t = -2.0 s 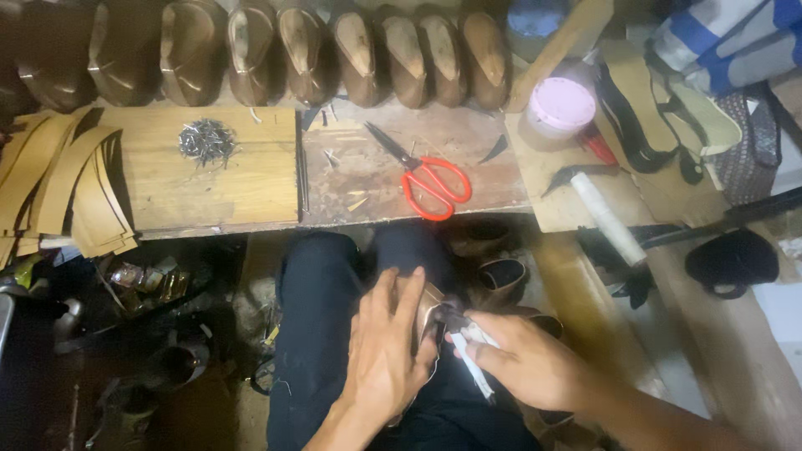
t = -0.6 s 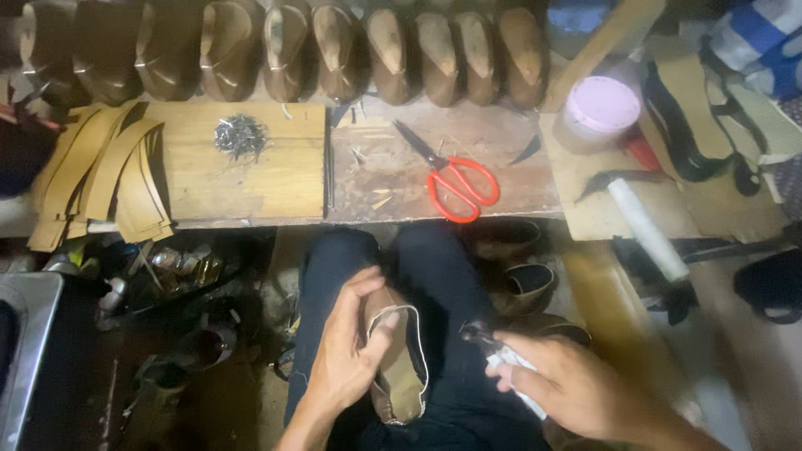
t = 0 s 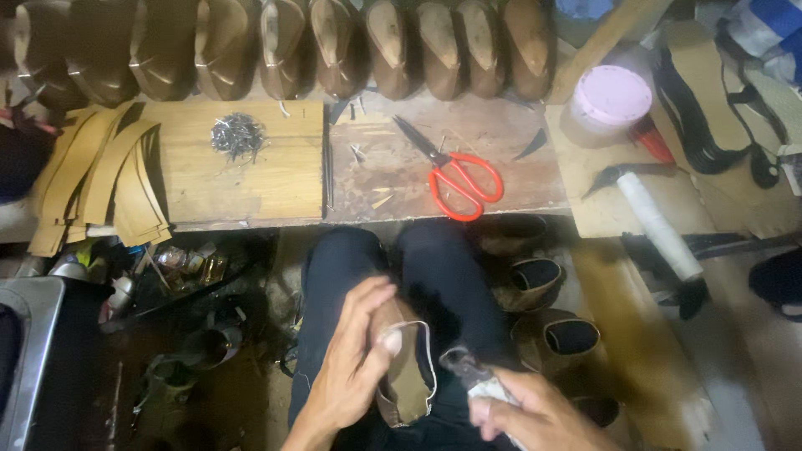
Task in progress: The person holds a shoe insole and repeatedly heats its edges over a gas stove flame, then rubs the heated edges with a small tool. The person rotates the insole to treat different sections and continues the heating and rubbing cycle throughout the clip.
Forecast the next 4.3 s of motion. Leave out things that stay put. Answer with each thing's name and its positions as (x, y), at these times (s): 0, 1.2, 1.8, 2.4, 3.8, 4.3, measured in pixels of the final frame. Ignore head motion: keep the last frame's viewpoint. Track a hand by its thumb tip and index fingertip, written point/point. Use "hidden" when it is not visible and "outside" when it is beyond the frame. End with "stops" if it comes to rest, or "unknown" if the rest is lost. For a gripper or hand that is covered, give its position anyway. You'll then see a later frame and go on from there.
brown leather shoe on a last: (403, 363) (432, 385) (440, 400) (455, 437) (435, 352) (437, 349)
metal pincers with white handles: (481, 383) (498, 400) (518, 442) hidden (510, 358) (498, 345)
left hand: (392, 343)/(389, 297) (424, 318)/(437, 338) (430, 416)/(428, 334) outside/(449, 399) (438, 314)/(442, 299) (442, 311)/(444, 298)
right hand: (479, 410)/(466, 400) (500, 422)/(480, 387) (511, 426)/(503, 401) (534, 430)/(532, 419) (502, 373)/(500, 372) (501, 358)/(491, 325)

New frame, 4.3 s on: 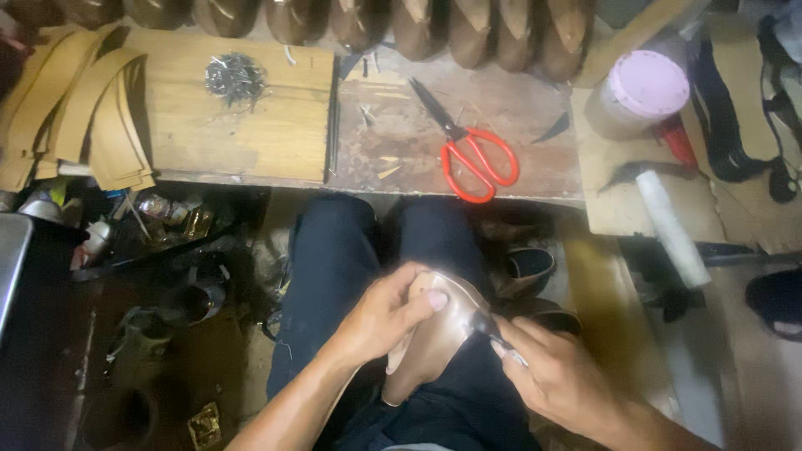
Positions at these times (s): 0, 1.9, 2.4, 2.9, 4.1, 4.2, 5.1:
brown leather shoe on a last: (431, 336) outside outside outside (387, 251) (383, 251) (401, 246)
metal pincers with white handles: (495, 338) hidden hidden (413, 295) (410, 298) (405, 289) (426, 282)
left hand: (442, 298)/(443, 284) outside outside outside (357, 303)/(360, 263) (352, 293)/(356, 256) (388, 276)/(406, 237)

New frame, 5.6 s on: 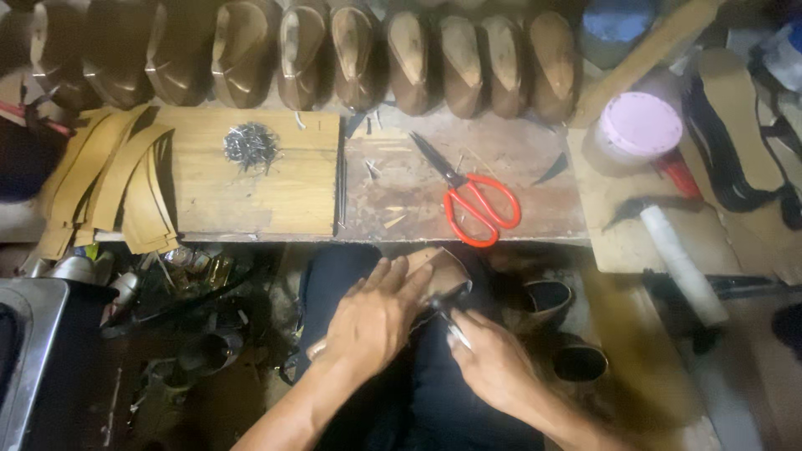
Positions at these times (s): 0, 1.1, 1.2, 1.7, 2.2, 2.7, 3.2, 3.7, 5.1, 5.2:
brown leather shoe on a last: (420, 286) (426, 291) (423, 290) (422, 296) (415, 295) (405, 295) (405, 291) (399, 290) (403, 287) (413, 282)
metal pincers with white handles: (451, 322) (465, 309) (474, 318) (504, 325) (448, 306) (454, 308) (448, 346) (419, 317) (475, 309) (479, 318)
left hand: (408, 303)/(425, 262) (428, 303)/(432, 260) (420, 299)/(425, 255) (421, 299)/(422, 252) (416, 303)/(418, 256) (396, 303)/(394, 272) (386, 328)/(387, 268) (377, 325)/(387, 272) (384, 320)/(394, 261) (409, 304)/(415, 252)
right hand: (452, 342)/(446, 319) (484, 340)/(475, 295) (490, 342)/(475, 321) (489, 324)/(483, 312) (450, 324)/(461, 325) (454, 335)/(467, 336) (439, 349)/(441, 331) (425, 339)/(435, 336) (463, 319)/(466, 339) (465, 326)/(465, 336)

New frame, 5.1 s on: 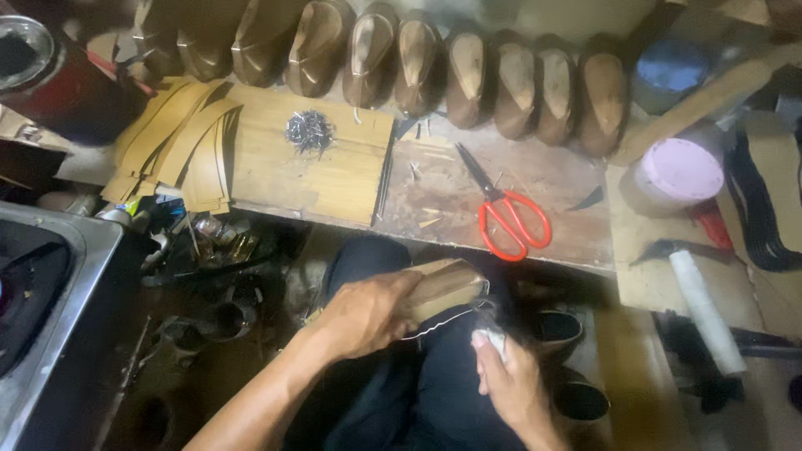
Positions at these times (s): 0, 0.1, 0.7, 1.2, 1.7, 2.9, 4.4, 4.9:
brown leather shoe on a last: (429, 296) (438, 293) (446, 290) (428, 304) (437, 308) (446, 303) (450, 312) (452, 310)
metal pincers with white handles: (491, 331) (495, 340) (512, 347) (429, 362) (438, 361) (474, 336) (471, 351) (470, 342)
left hand: (405, 325)/(424, 270) (431, 314)/(444, 265) (418, 316)/(417, 259) (388, 340)/(410, 296) (400, 345)/(420, 307) (413, 330)/(433, 293) (448, 329)/(458, 279) (436, 326)/(457, 270)
right hand: (478, 339)/(477, 359) (481, 346)/(478, 355) (504, 349)/(489, 337) (430, 378)/(428, 361) (444, 384)/(451, 353) (482, 363)/(471, 317) (485, 377)/(480, 333) (465, 362)/(475, 364)

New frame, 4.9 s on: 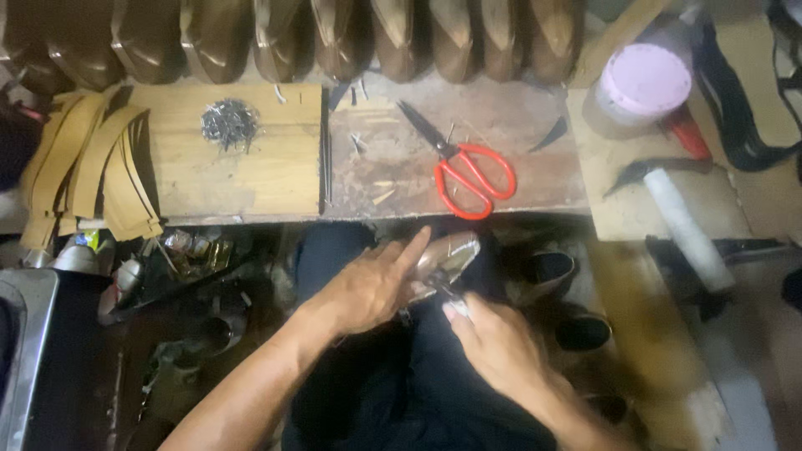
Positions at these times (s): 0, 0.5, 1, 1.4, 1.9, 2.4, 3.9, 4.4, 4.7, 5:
brown leather shoe on a last: (426, 269) (428, 267) (418, 260) (386, 265) (395, 258) (392, 260) (389, 333) (378, 351) (354, 343) (273, 342)
metal pincers with white handles: (451, 298) (519, 306) (454, 273) (450, 267) (391, 296) (457, 306) (494, 325) (483, 349) (471, 347) (451, 340)
left hand: (414, 289)/(423, 228) (416, 282)/(423, 226) (390, 295)/(399, 232) (329, 305)/(329, 268) (332, 294)/(341, 262) (333, 293)/(337, 261) (322, 361)/(325, 277) (310, 323)/(318, 284) (297, 402)/(364, 296) (218, 388)/(249, 288)
right hand: (449, 319)/(460, 318) (501, 292)/(487, 286) (450, 287)/(457, 289) (445, 281)/(454, 285) (398, 312)/(405, 309) (441, 302)/(432, 283) (491, 370)/(480, 323) (469, 382)/(473, 341) (441, 373)/(444, 348) (437, 345)/(440, 334)

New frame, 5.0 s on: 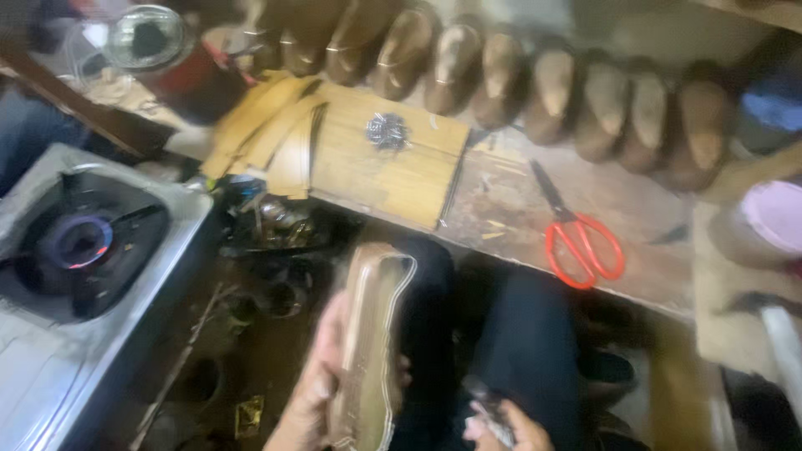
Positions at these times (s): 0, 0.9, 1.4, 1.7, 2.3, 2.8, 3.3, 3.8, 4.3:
brown leather shoe on a last: (368, 348) (18, 248) (143, 298) (432, 352) (469, 408) (496, 436) (489, 436) (496, 444) outside
metal pincers with white handles: (491, 413) (474, 383) (505, 375) (530, 377) (547, 407) (555, 417) (523, 425) (529, 410) (521, 410)
left hand: (327, 371)/(355, 290) (70, 287)/outside (152, 333)/(95, 259) (434, 331)/(434, 284) (492, 377)/(488, 302) (517, 409)/(526, 337) (509, 380)/(513, 340) (516, 395)/(522, 342) (513, 387)/(520, 357)
right hand: (476, 412)/(480, 402) (454, 382)/(471, 366) (492, 390)/(492, 369) (515, 388)/(511, 357) (535, 422)/(530, 386) outside/(566, 385) (520, 440)/(534, 384) (529, 443)/(545, 380) outside/(546, 392)

